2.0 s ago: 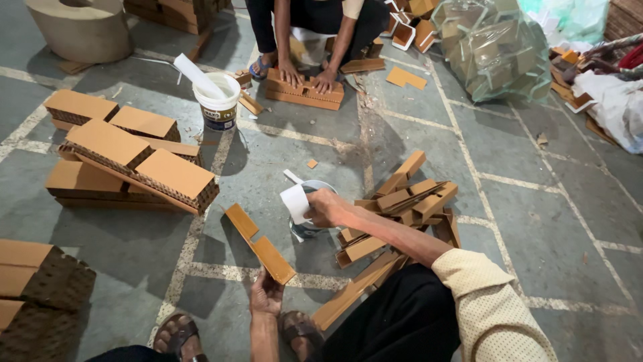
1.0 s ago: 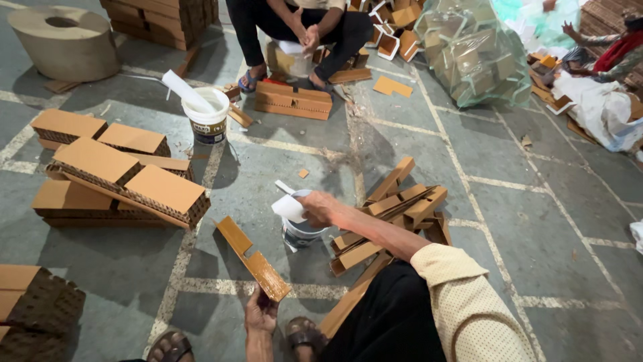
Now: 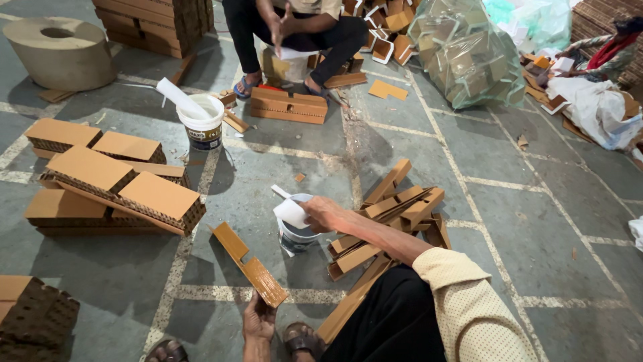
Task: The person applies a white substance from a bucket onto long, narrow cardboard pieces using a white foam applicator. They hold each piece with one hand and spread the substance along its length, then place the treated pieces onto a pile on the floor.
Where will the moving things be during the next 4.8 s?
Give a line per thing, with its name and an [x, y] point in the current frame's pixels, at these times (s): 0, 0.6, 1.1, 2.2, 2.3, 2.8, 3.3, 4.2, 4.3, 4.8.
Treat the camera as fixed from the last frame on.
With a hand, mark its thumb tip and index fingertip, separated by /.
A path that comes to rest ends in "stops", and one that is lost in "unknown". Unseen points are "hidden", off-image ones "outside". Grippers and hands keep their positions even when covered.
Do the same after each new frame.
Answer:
white foam applicator strip: [291, 213] [289, 212] [324, 190] [329, 214] [325, 219] [292, 257] [271, 276] [261, 255] [267, 260] [288, 288]
left hand: [253, 286]/[263, 281] [251, 286]/[261, 282] [259, 304]/[270, 297] [258, 302]/[270, 299] [257, 303]/[268, 298] [262, 298]/[273, 289] [264, 301]/[273, 297] [267, 301]/[276, 303] [265, 303]/[274, 304] [261, 296]/[269, 297]
right hand: [311, 223]/[298, 208] [309, 223]/[299, 209] [319, 208]/[320, 202] [322, 224]/[325, 227] [321, 222]/[323, 228] [283, 276]/[285, 271] [266, 286]/[258, 270] [265, 267]/[260, 264] [276, 272]/[267, 273] [290, 300]/[277, 295]

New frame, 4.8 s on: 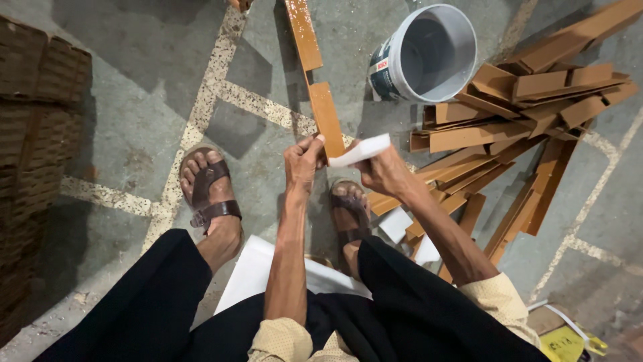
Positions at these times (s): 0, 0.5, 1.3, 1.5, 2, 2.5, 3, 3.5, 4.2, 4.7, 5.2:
white foam applicator strip: [361, 151] [460, 145] [513, 204] [532, 213] [513, 210] [512, 180] [456, 49] [416, 54] [487, 52] [508, 48] [463, 81]
notched brown cardboard angle piece: [314, 73] [336, 43] hidden hidden hidden hidden hidden hidden hidden hidden hidden
notched brown cardboard angle piece: [480, 134] [480, 134] [480, 134] [490, 131] [508, 130] [370, 133] [340, 91] [359, 120] [379, 104] [400, 99] [417, 102]
left hand: [321, 137]/[329, 142] [332, 114]/[329, 105] [379, 135]/[378, 137] [405, 169]/[419, 143] [425, 153]/[438, 142] [262, 123]/[267, 125] [298, 121]/[280, 101] [342, 122]/[335, 117] [357, 174]/[364, 154] [366, 165]/[366, 138] [380, 177]/[373, 131]
right hand: [357, 165]/[345, 154] [422, 150]/[425, 143] [481, 187]/[481, 185] [505, 196]/[505, 195] [488, 195]/[489, 192] [474, 164]/[476, 162] [435, 61]/[442, 48] [417, 75]/[420, 83] [481, 59]/[472, 70] [495, 67]/[483, 69] [455, 59]/[464, 41]

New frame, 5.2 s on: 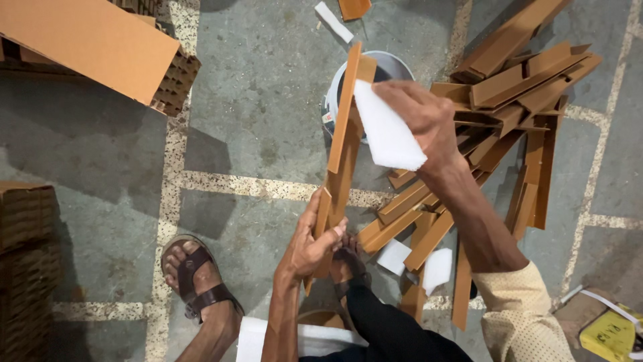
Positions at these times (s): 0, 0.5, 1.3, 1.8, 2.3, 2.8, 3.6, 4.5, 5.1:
white foam applicator strip: [387, 127] [463, 50] [374, 89] [434, 92] [362, 79] [413, 66] [289, 145] [269, 90] [312, 205]
notched brown cardboard angle piece: [340, 169] [341, 167] [319, 165] [289, 169] [287, 175] [294, 169] [292, 165] [285, 164] [262, 152]
left hand: [339, 230]/[326, 180] [336, 227]/[325, 184] [313, 224]/[311, 184] [284, 212]/[293, 182] [270, 200]/[300, 189] [289, 193]/[306, 191] [296, 193]/[301, 203] [283, 196]/[298, 207] [274, 195]/[278, 187]
right hand: [371, 109]/[377, 88] [414, 53]/[422, 31] [357, 118]/[337, 111] [379, 110]/[379, 104] [361, 94]/[360, 81] [397, 93]/[398, 90] [288, 157]/[297, 149] [281, 115]/[276, 109] [319, 222]/[303, 217]

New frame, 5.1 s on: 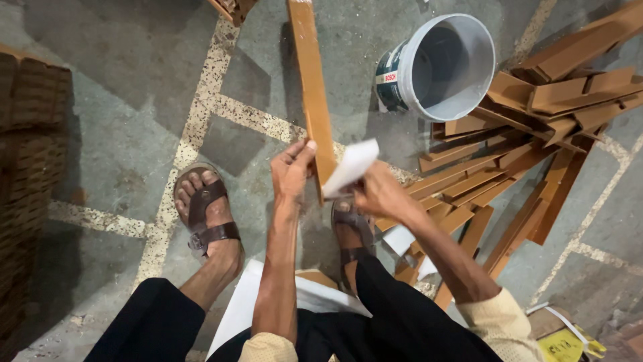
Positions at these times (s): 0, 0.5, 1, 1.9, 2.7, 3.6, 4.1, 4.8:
white foam applicator strip: [351, 167] [329, 85] [360, 107] [357, 54] [422, 159] [511, 53] [435, 99] [358, 49]
notched brown cardboard angle piece: [314, 96] [301, 91] [298, 89] [294, 91] [302, 85] [332, 66] stops
left hand: [312, 145]/[314, 139] [302, 137]/[309, 140] [299, 138]/[306, 142] [294, 137]/[304, 141] [297, 132]/[309, 137] [332, 137]/[323, 114] [335, 131]/[337, 127] [330, 132]/[335, 128]
right hand: [353, 186]/[338, 176] [338, 92]/[322, 81] [361, 138]/[347, 132] [346, 88]/[342, 92] [387, 171]/[378, 159] [479, 80]/[476, 77] [407, 138]/[406, 129] [348, 64]/[347, 56]

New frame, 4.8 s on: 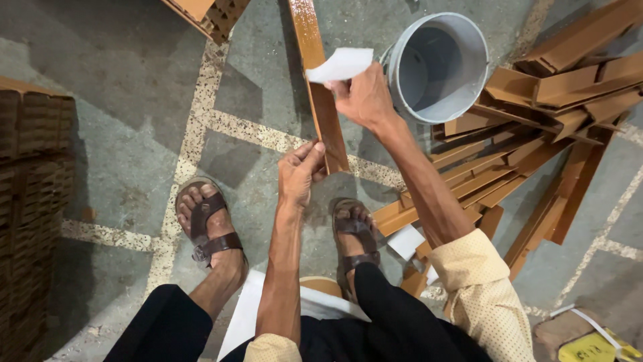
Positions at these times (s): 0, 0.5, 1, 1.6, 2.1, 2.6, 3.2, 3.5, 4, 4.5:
white foam applicator strip: [341, 65] [358, 158] [392, 116] [460, 133] [396, 160] [330, 160] [378, 152] [393, 153] [365, 169] [351, 171]
notched brown cardboard angle piece: [318, 78] [318, 78] [315, 79] [300, 106] [253, 134] [253, 120] [249, 118] [272, 128] [269, 125] [267, 127]
left hand: [319, 146]/[326, 142] [319, 146]/[325, 142] [318, 145]/[323, 138] [270, 152]/[274, 134] [186, 157]/[210, 148] [210, 153]/[207, 112] [238, 148]/[200, 96] [266, 133]/[235, 85] [261, 133]/[228, 85] [266, 139]/[232, 92]
right hand: [332, 80]/[331, 73] [355, 168]/[345, 161] [372, 140]/[365, 134] [404, 159]/[409, 149] [333, 159]/[339, 142] [299, 152]/[285, 117] [327, 142]/[324, 126] [315, 132]/[317, 107] [319, 160]/[324, 146] [313, 162]/[314, 149]

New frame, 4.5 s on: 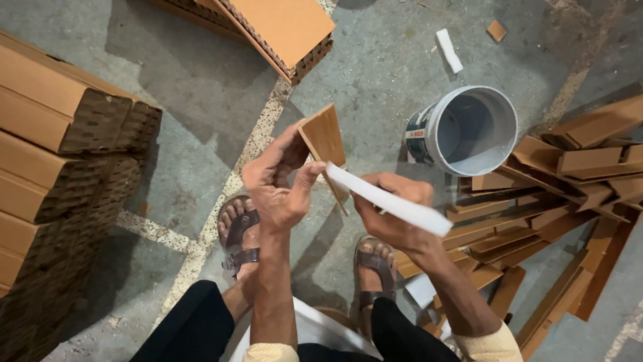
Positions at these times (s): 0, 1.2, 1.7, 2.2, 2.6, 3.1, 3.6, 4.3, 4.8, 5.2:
white foam applicator strip: [389, 200] [428, 201] [394, 207] [445, 183] [484, 130] [506, 106] [488, 128] [359, 84] [398, 86] [373, 82]
notched brown cardboard angle piece: [327, 153] [334, 156] [338, 156] [354, 148] [352, 150] [358, 150] [356, 154] [344, 152] stops
left hand: [325, 162]/[304, 122] [329, 162]/[308, 120] [333, 164]/[314, 125] [334, 173]/[344, 164] [329, 179]/[345, 178] [334, 182]/[346, 182] [341, 189]/[350, 188] [335, 191]/[339, 187] stops
right hand: [356, 188]/[360, 177] [375, 176]/[383, 164] [365, 183]/[371, 177] [407, 181]/[418, 170] [468, 132]/[468, 124] [482, 135]/[484, 128] [476, 150]/[471, 149] [363, 110]/[358, 100] [379, 119]/[377, 114] [374, 105]/[371, 99]

